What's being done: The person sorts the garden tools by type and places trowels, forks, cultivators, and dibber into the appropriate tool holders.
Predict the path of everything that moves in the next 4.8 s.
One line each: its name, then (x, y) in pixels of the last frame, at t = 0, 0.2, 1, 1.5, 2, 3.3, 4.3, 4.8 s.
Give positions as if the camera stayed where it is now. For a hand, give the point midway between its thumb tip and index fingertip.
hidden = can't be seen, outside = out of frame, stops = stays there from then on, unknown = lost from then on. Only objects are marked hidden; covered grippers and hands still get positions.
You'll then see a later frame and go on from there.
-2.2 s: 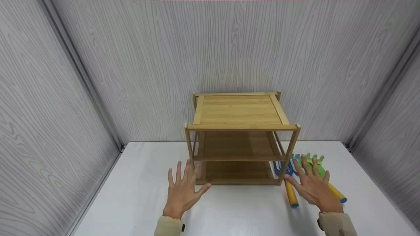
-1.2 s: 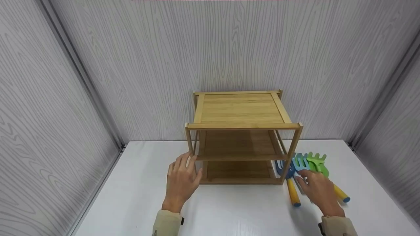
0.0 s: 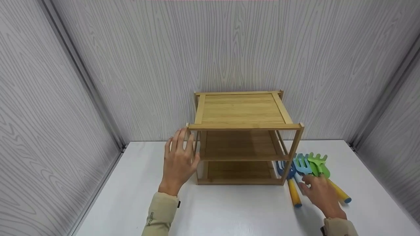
left hand: (193, 139) (194, 136) (198, 135) (197, 140) (197, 137) (197, 136) (201, 163) (203, 163)

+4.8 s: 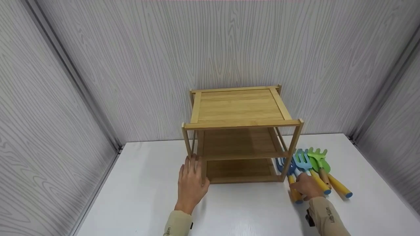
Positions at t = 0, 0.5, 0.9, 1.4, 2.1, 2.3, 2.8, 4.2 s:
dark blue cultivator with yellow handle: (291, 176) (290, 177) (289, 176) (295, 174) (305, 173) (307, 172) (310, 171) (272, 164)
right hand: (291, 182) (289, 183) (288, 180) (294, 178) (303, 178) (303, 176) (307, 175) (271, 171)

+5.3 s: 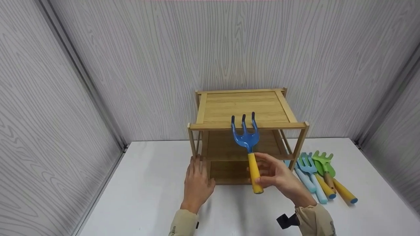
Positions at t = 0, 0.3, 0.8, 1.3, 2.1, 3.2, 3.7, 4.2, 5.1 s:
dark blue cultivator with yellow handle: (251, 155) (245, 150) (239, 138) (230, 122) (223, 105) (218, 105) stops
right hand: (250, 164) (244, 159) (238, 147) (230, 128) (223, 108) (215, 108) (219, 107) stops

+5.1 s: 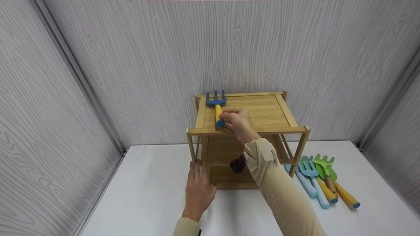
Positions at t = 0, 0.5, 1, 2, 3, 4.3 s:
right hand: (218, 110) (234, 108) (253, 121) (276, 140) (295, 151) (309, 161)

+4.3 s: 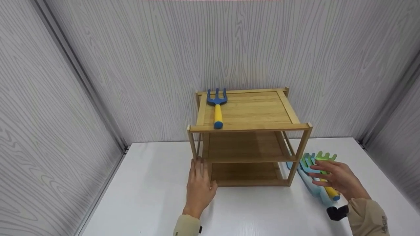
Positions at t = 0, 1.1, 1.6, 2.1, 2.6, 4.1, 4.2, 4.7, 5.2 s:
right hand: (311, 158) (320, 171) (322, 173) (325, 173) (327, 178) (315, 187) stops

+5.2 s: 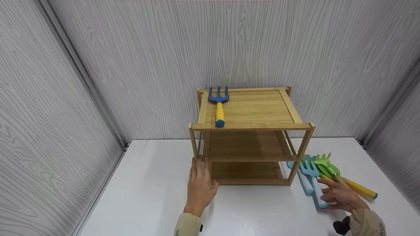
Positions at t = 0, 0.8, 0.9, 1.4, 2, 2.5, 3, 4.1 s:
light blue hand rake: (314, 179) (316, 175) (316, 175) (316, 176) (314, 173) (317, 170) (320, 167) (314, 162)
right hand: (317, 185) (320, 183) (319, 183) (319, 183) (315, 182) (315, 179) (316, 176) (311, 171)

